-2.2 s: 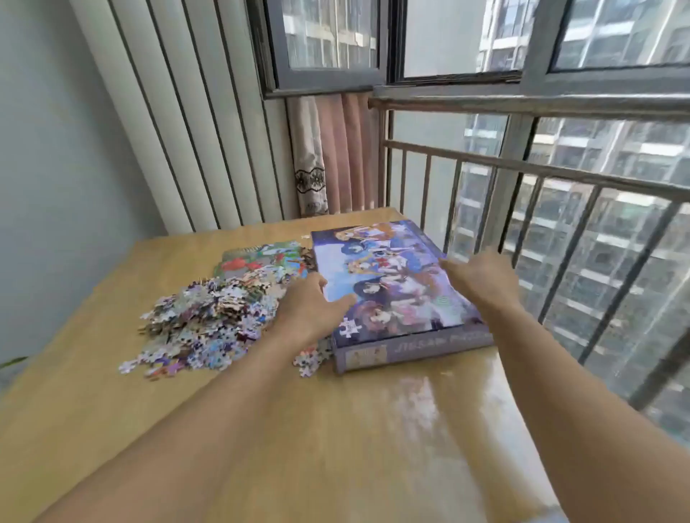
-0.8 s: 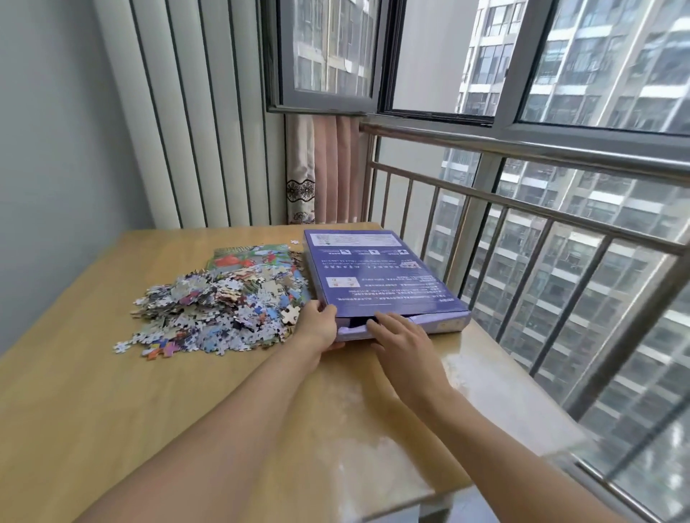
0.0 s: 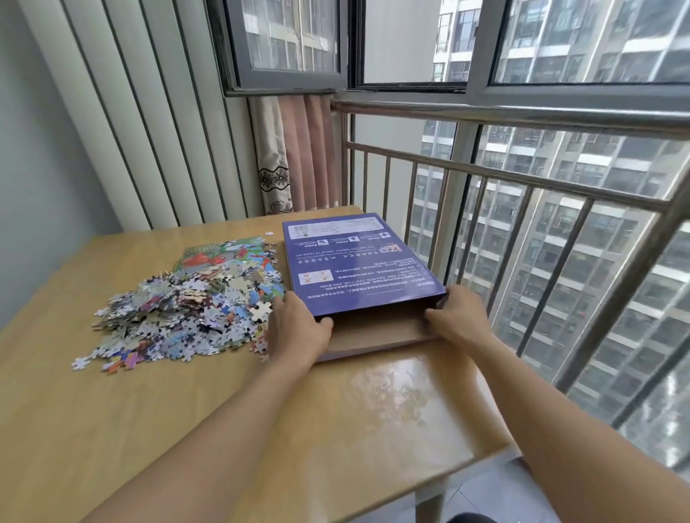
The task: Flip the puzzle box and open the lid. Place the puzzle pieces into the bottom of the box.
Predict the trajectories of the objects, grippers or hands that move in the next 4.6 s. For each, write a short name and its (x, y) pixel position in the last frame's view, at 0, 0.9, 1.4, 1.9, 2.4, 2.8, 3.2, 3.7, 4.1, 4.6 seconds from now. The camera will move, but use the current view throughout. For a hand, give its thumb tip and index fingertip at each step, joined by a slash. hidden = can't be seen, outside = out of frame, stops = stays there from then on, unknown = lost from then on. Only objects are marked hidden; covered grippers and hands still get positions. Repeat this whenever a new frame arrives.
handful of puzzle pieces: hidden hidden (236, 316) (240, 305) (334, 321) (357, 311) (342, 312) (342, 312) (342, 312) hidden
left hand: (329, 321)/(303, 309) (224, 344)/(212, 312) (219, 336)/(221, 305) (205, 334)/(209, 313) (313, 330)/(306, 289) (325, 287)/(321, 290) (319, 291)/(316, 292) (324, 328)/(311, 298) (320, 329)/(310, 298) (296, 316)/(301, 289)
right hand: (430, 316)/(440, 312) (201, 313)/(261, 279) (218, 311)/(245, 295) (244, 302)/(260, 286) (340, 325)/(343, 310) (358, 300)/(368, 290) (368, 323)/(360, 318) (366, 363)/(371, 355) (351, 310)/(353, 310) (321, 326)/(312, 327)

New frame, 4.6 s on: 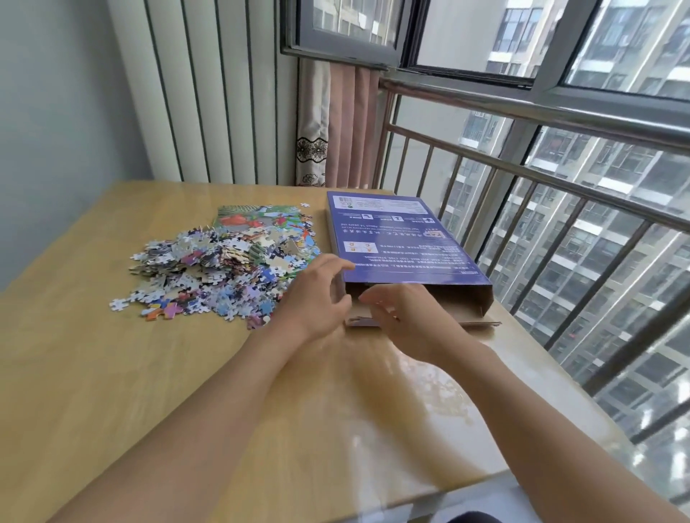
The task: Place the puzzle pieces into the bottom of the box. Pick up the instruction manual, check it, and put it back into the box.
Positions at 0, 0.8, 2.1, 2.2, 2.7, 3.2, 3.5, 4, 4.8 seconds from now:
colorful illustrated manual sheets: (262, 225) (262, 225) (258, 223) (259, 219) (251, 176) (258, 169) (260, 166) (285, 166) (277, 215)
left hand: (346, 291)/(354, 265) (259, 292)/(248, 273) (232, 246)/(218, 229) (232, 246)/(217, 230) (209, 223)/(194, 213) (182, 131)/(180, 128) (185, 132)/(185, 136) (216, 161)/(233, 171) (204, 152)/(233, 179)
right hand: (374, 306)/(362, 306) (264, 238)/(293, 247) (282, 226)/(297, 227) (284, 224)/(296, 222) (289, 165)/(284, 169) (303, 131)/(292, 138) (308, 143)/(301, 141) (331, 165)/(322, 170) (320, 168)/(322, 185)

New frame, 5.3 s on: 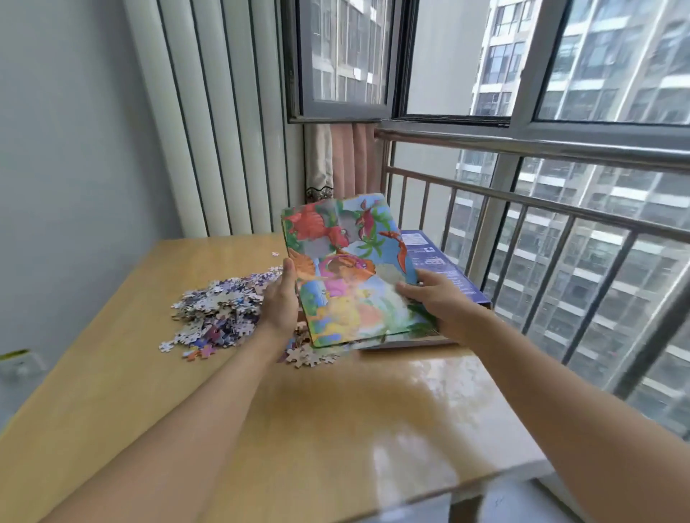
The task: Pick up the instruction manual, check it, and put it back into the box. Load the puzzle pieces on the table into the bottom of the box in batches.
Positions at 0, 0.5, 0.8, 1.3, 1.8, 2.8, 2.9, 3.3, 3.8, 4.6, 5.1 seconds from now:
colorful illustrated manual sheets: (354, 272) (473, 354) (472, 362) (467, 332) (415, 319) hidden hidden hidden hidden hidden hidden
left hand: (291, 257)/(303, 289) (378, 321)/(385, 302) (372, 315)/(369, 297) (367, 299)/(364, 305) (374, 296)/(371, 307) (367, 300)/(364, 307) (370, 304)/(366, 307) (300, 303)/(288, 279) (277, 331)/(265, 307) (275, 326)/(259, 297) (278, 320)/(267, 314)
right hand: (396, 288)/(390, 283) (528, 375)/(516, 374) (540, 388)/(529, 389) (523, 363)/(518, 359) (445, 313)/(454, 311) (406, 325)/(409, 323) (404, 329)/(403, 338) (311, 330)/(317, 292) (256, 318)/(296, 296) (259, 306)/(285, 302) (285, 311)/(302, 308)

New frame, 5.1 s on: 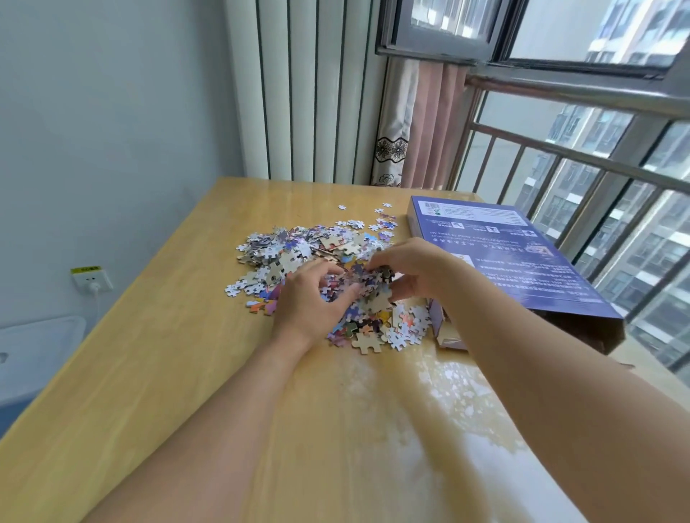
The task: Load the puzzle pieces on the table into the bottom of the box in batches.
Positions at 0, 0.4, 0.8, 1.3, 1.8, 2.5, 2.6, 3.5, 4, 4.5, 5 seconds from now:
handful of puzzle pieces: (370, 284) (375, 277) (416, 278) (588, 354) (571, 333) (571, 333) (571, 333) (571, 333) hidden hidden hidden
left hand: (358, 283)/(344, 273) (349, 288)/(351, 277) (366, 286)/(364, 272) (478, 316)/(473, 307) (473, 333)/(479, 297) (477, 333)/(480, 299) (478, 334)/(481, 300) (398, 304)/(398, 287) (333, 305)/(331, 290) (352, 311)/(343, 286) (354, 312)/(335, 274)
right hand: (363, 273)/(379, 272) (360, 279)/(375, 250) (391, 272)/(397, 267) (525, 338)/(522, 333) (548, 337)/(556, 340) (533, 353)/(521, 357) (521, 368)/(515, 362) (415, 315)/(413, 307) (335, 322)/(368, 303) (339, 301)/(367, 294) (337, 298)/(357, 289)

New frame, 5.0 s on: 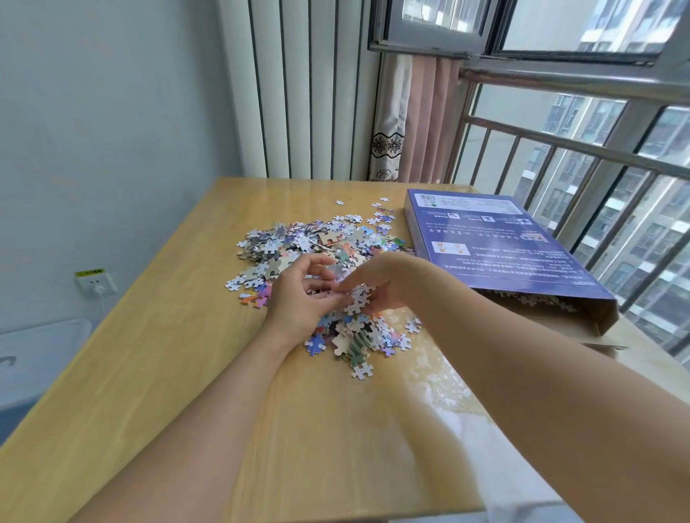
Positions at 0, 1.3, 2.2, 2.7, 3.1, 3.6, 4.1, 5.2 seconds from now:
handful of puzzle pieces: (357, 298) (541, 309) (541, 309) hidden hidden hidden hidden hidden
handful of puzzle pieces: hidden hidden hidden hidden (352, 334) (335, 317) (342, 316) (324, 295)
left hand: (353, 302)/(334, 265) (472, 332)/(463, 339) (475, 337)/(460, 287) (440, 309)/(430, 262) (359, 372)/(338, 308) (353, 354)/(331, 289) (356, 342)/(330, 284) (327, 299)/(312, 275)
right hand: (336, 288)/(356, 281) (552, 330)/(525, 305) (488, 334)/(472, 313) (457, 306)/(454, 307) (365, 374)/(396, 330) (361, 306)/(380, 267) (356, 288)/(402, 293) (322, 318)/(327, 294)

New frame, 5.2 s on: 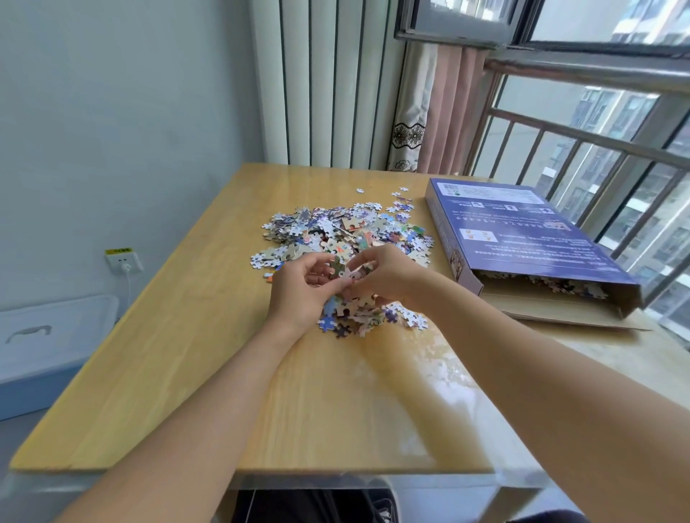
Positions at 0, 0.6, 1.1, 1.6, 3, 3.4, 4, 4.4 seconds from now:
handful of puzzle pieces: (347, 275) (382, 281) (465, 281) (518, 286) hidden hidden hidden hidden
left hand: (350, 278)/(336, 255) (379, 286)/(374, 253) (412, 248)/(414, 236) (494, 316)/(488, 312) (472, 322)/(468, 320) (346, 246)/(325, 213) (334, 250)/(317, 226) (343, 248)/(331, 225)
right hand: (344, 296)/(349, 274) (367, 257)/(364, 269) (453, 266)/(449, 265) (533, 271)/(522, 263) (490, 310)/(485, 322) (391, 245)/(395, 216) (338, 240)/(348, 209) (364, 233)/(370, 212)

